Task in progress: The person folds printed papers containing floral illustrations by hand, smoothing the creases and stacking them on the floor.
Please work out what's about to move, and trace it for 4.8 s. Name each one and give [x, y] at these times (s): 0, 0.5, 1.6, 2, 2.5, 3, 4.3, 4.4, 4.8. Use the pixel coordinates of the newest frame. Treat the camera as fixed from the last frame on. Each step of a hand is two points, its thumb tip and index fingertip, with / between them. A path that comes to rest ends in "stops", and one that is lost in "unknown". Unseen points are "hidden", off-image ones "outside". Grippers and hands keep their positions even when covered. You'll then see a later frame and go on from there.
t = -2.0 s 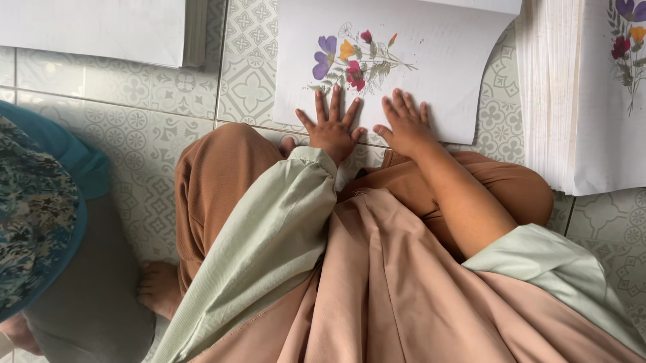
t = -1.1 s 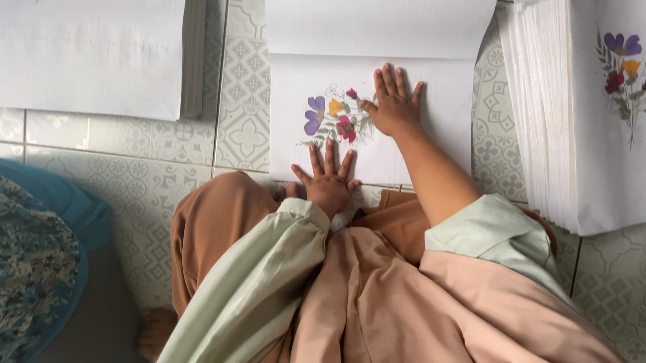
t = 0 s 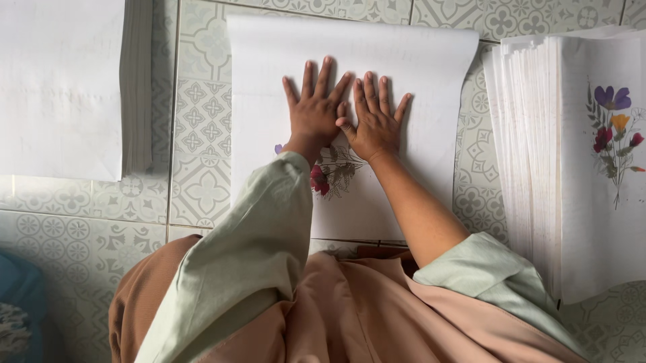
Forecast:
white paper sheet with floral print: [346, 131] [348, 124] [349, 129] [356, 134] [348, 143] [362, 157] [380, 149] [388, 148] [371, 157]
left hand: [347, 101]/[350, 72] [358, 65]/[353, 33] [286, 42]/[277, 5] [271, 45]/[245, 13] [259, 161]/[236, 141] [252, 173]/[234, 163] [265, 203]/[246, 188] [267, 211]/[248, 191] [239, 179]/[227, 165]
right hand: [334, 119]/[358, 79] [339, 117]/[363, 78] [417, 48]/[440, 20] [430, 51]/[458, 30] [440, 191]/[472, 168] [475, 198]/[488, 191] [505, 188]/[506, 187] [519, 187]/[517, 184] [499, 196]/[494, 197]

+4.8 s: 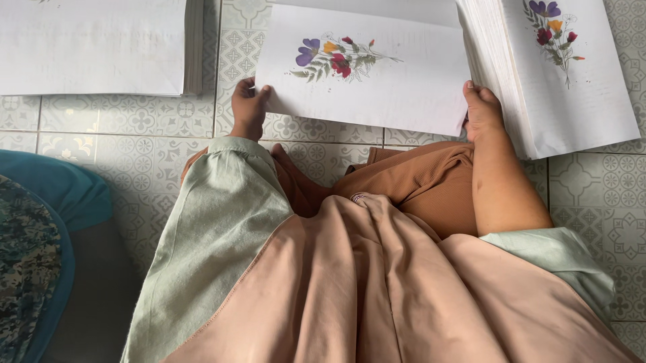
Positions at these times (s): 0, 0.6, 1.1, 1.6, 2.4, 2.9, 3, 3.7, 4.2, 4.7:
white paper sheet with floral print: [365, 55] [373, 51] [358, 39] [364, 47] [362, 52] stops
left hand: [269, 85]/[260, 79] [284, 96]/[254, 50] [260, 74]/[235, 56] [271, 93]/[248, 76] [268, 92]/[263, 94] [268, 90]/[263, 91] stops
right hand: [468, 78]/[465, 85] [481, 76]/[481, 80] [449, 93]/[463, 92] [459, 83]/[465, 83] [447, 98]/[454, 93] [447, 92]/[454, 87] [447, 91]/[453, 88] [445, 88]/[452, 89] [451, 91]/[456, 87] [451, 88]/[454, 90]

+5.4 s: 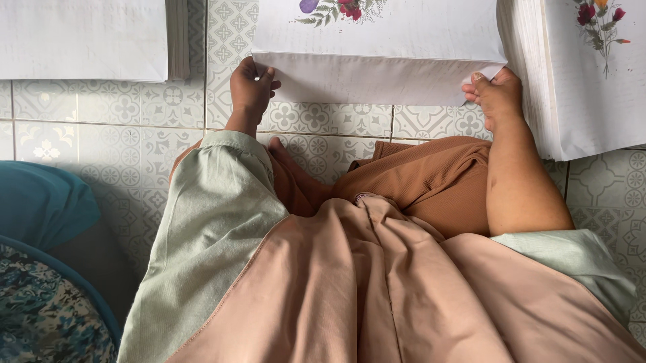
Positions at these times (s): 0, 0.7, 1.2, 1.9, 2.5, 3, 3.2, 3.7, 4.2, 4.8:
white paper sheet with floral print: [378, 38] [375, 39] [372, 41] [375, 51] [370, 60] [369, 66] stops
left hand: [271, 70]/[264, 74] [269, 68]/[264, 74] [264, 49]/[268, 65] [278, 85]/[271, 76] [272, 90]/[265, 84] [272, 100]/[265, 90] stops
right hand: [475, 75]/[476, 73] [472, 74]/[481, 78] [507, 48]/[494, 65] [455, 93]/[471, 90] [451, 100]/[473, 94] [448, 108]/[466, 105] stops

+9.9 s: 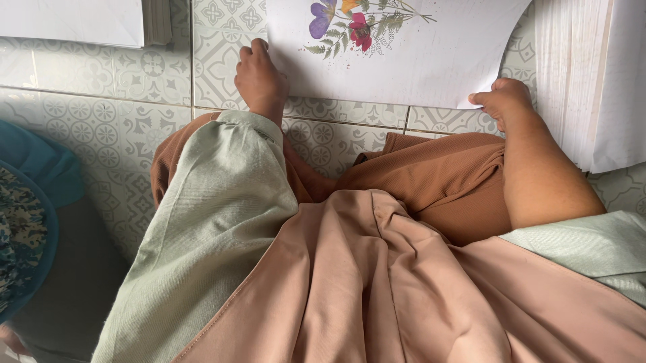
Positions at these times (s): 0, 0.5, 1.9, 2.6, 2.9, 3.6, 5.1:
white paper sheet with floral print: [390, 45] [386, 43] [388, 31] [387, 21] [391, 8] [390, 20] [381, 0]
left hand: [269, 72]/[265, 55] [284, 70]/[303, 44] [352, 86]/[362, 58] [361, 87]/[364, 56] [357, 95]/[364, 59] [356, 96]/[363, 62] [399, 45]/outside
right hand: [470, 101]/[487, 95] [470, 98]/[484, 96] [365, 91]/[372, 51] [361, 80]/[372, 43] outside [366, 27]/outside [423, 24]/outside

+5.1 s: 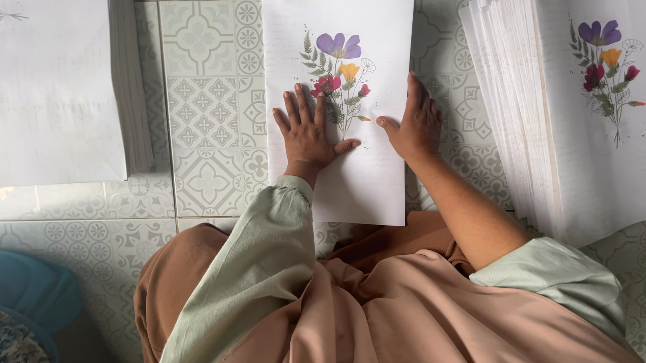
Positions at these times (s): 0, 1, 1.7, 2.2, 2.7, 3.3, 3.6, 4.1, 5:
white paper sheet with floral print: [338, 106] [336, 108] [337, 116] [335, 114] [333, 118] [337, 121] [335, 115] stops
left hand: [360, 143]/[320, 94] [358, 144]/[334, 97] [343, 126]/[333, 95] [343, 126]/[334, 96] [355, 192]/[360, 152] [357, 244]/[377, 217] [358, 235]/[375, 214] [362, 233]/[375, 215] [354, 242]/[370, 215]
right hand: [381, 119]/[413, 73] [346, 46]/[366, 16] [355, 129]/[344, 91] [383, 243]/[365, 219] [387, 174]/[374, 181] [365, 59]/[363, 20] [345, 20]/outside [276, 141]/[251, 108] [272, 169]/[277, 130]

